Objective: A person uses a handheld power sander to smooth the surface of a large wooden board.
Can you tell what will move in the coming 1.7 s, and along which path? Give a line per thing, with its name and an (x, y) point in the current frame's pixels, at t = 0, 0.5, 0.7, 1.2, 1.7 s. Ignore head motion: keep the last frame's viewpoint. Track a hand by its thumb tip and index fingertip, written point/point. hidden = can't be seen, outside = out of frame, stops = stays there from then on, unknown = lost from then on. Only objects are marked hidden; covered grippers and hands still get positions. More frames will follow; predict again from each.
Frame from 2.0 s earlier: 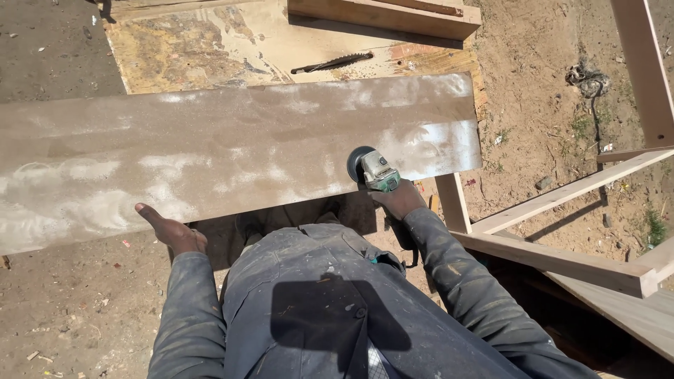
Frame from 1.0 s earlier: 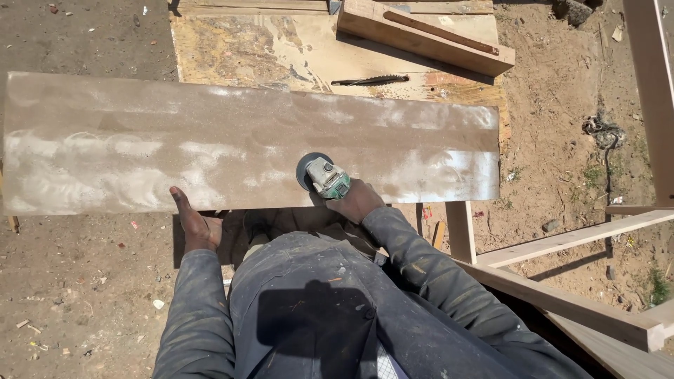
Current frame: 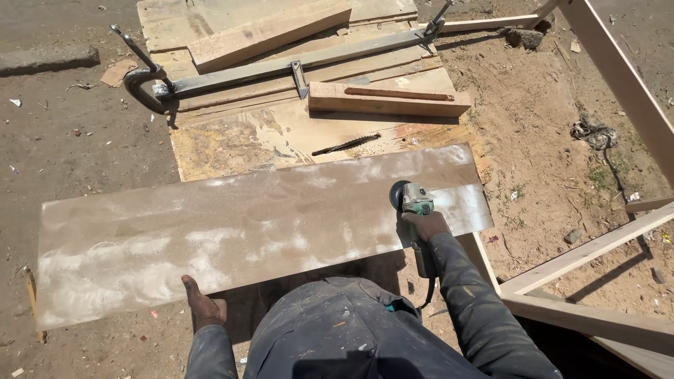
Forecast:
green and silver corded power sander: (415, 204) (406, 196) (453, 200) (397, 210) (453, 206)
right hand: (403, 216)/(415, 220) (395, 210)/(408, 215) (440, 209)/(451, 214) (388, 225)/(401, 227) (440, 215)/(450, 222)

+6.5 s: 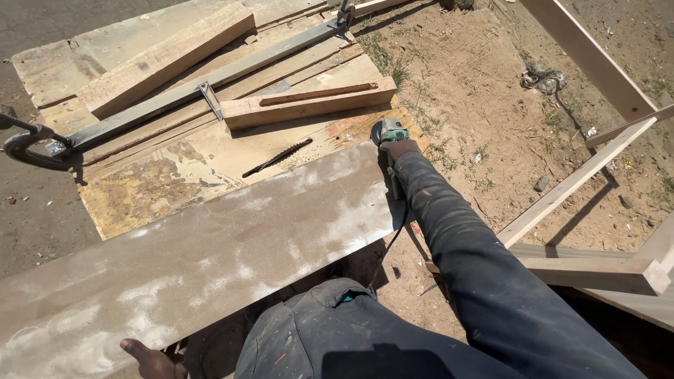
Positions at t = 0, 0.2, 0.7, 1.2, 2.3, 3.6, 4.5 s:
green and silver corded power sander: (392, 136) (400, 135) (410, 137) (396, 142) (344, 179) (321, 177) (278, 190)
left hand: (116, 342)/(166, 347) (116, 344)/(169, 356) (118, 343)/(167, 361) (116, 345)/(142, 369) (127, 347)/(140, 345) (123, 349)/(142, 343) (121, 352)/(133, 344)
right hand: (380, 146)/(400, 152) (389, 146)/(406, 152) (397, 147)/(413, 152) (387, 154)/(404, 158) (338, 197)/(354, 197) (313, 195)/(334, 196) (276, 212)/(294, 207)

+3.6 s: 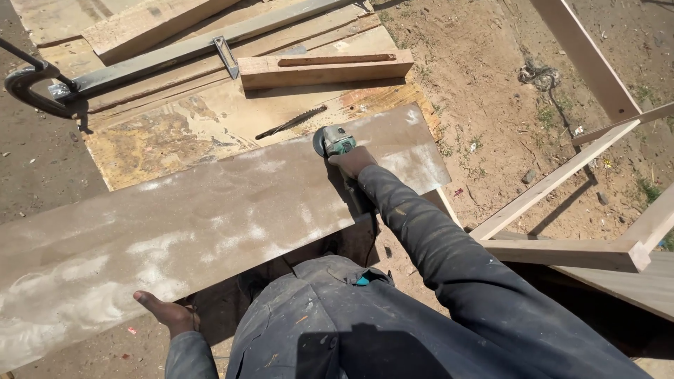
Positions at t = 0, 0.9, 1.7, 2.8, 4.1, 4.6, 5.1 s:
green and silver corded power sander: (337, 143) (295, 153) (306, 210) (398, 220) (446, 197) (409, 211) (368, 212)
right hand: (329, 160)/(348, 164) (293, 174)/(309, 172) (305, 230)/(316, 228) (390, 237)/(397, 243) (432, 203)/(448, 212) (397, 224)/(406, 231) (360, 231)/(370, 236)

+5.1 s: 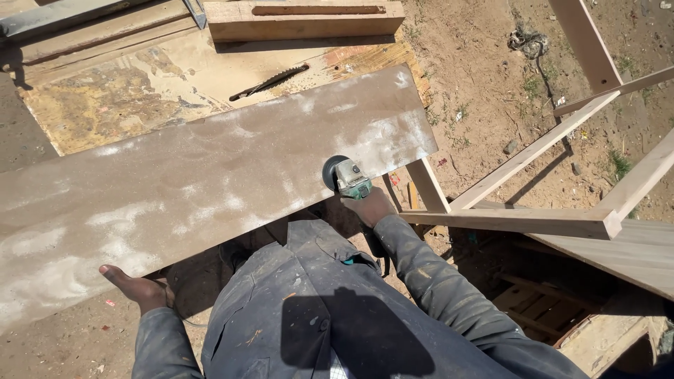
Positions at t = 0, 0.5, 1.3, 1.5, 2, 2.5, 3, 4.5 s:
green and silver corded power sander: (352, 181) (355, 177) (352, 179) (387, 164) (402, 141) (358, 161) (356, 163) (402, 144)
right hand: (343, 201)/(354, 207) (347, 198)/(355, 201) (346, 200)/(354, 202) (378, 181)/(390, 185) (389, 155)/(398, 162) (351, 180)/(360, 182) (348, 182)/(361, 187) (388, 159)/(400, 166)

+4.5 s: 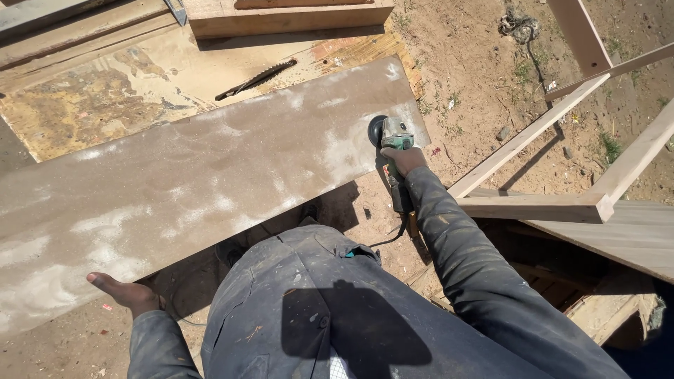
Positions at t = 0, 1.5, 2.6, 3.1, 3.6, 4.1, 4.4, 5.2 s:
green and silver corded power sander: (395, 137) (400, 133) (368, 145) (358, 149) (340, 146) (351, 136) (359, 128) (381, 149)
right hand: (382, 152)/(394, 159) (387, 148)/(398, 153) (360, 163)/(372, 168) (349, 167)/(360, 173) (332, 167)/(349, 169) (341, 154)/(356, 158) (349, 147)/(364, 151) (372, 166)/(380, 172)

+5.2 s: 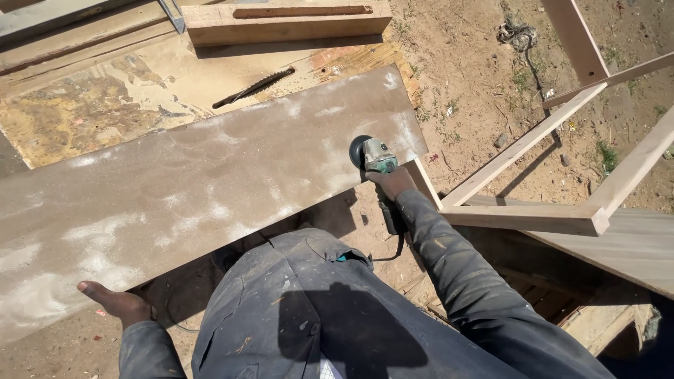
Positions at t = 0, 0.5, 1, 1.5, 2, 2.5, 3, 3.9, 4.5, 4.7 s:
green and silver corded power sander: (377, 159) (395, 167) (433, 158) (379, 182) (422, 158) (424, 160) (370, 186) (399, 167) (401, 157) (415, 148)
right hand: (368, 176)/(376, 182) (385, 182)/(391, 189) (419, 168)/(426, 177) (369, 200)/(383, 209) (410, 171)/(417, 179) (411, 174)/(419, 182) (363, 206)/(369, 208) (387, 183)/(393, 188) (389, 172)/(397, 177) (399, 159)/(411, 170)

